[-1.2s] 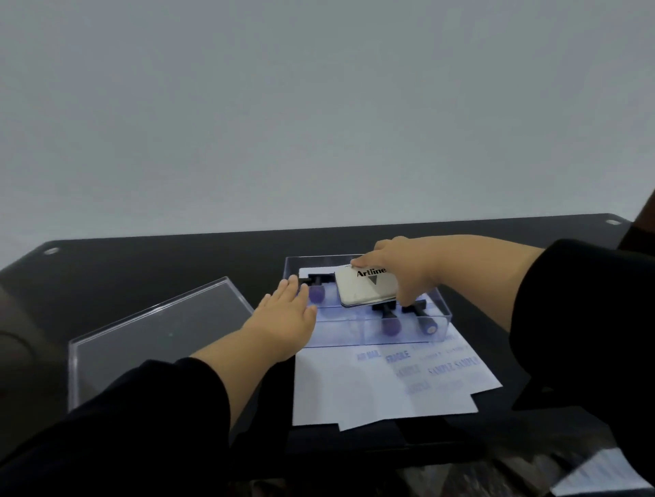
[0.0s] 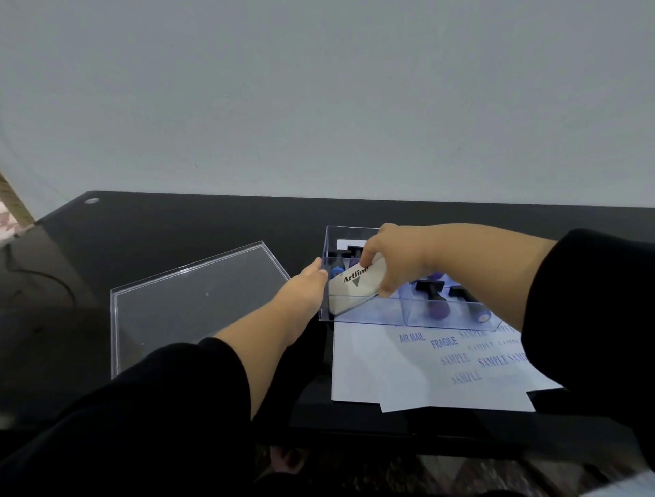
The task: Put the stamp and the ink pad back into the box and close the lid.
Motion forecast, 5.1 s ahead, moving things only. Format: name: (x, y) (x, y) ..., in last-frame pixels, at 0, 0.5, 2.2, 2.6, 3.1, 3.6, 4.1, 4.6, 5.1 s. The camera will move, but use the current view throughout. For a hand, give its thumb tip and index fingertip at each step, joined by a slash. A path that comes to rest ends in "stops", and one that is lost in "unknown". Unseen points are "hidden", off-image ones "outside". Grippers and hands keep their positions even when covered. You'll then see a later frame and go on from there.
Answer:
white Artline ink pad: (358, 283) (357, 290) hidden hidden (358, 298) stops
clear plastic box lid: (203, 309) (203, 309) (194, 298) (196, 297) (225, 256) (373, 251) (416, 255) stops
left hand: (318, 266)/(319, 255) (318, 267)/(326, 258) (153, 311)/(139, 290) unknown
right hand: (376, 292)/(357, 262) (378, 286)/(381, 276) (274, 271)/(274, 263) (269, 267)/(270, 263) (319, 228)/(312, 233) (463, 240)/(462, 249) (497, 263)/(489, 269) (486, 259)/(483, 265) (490, 261)/(492, 266)

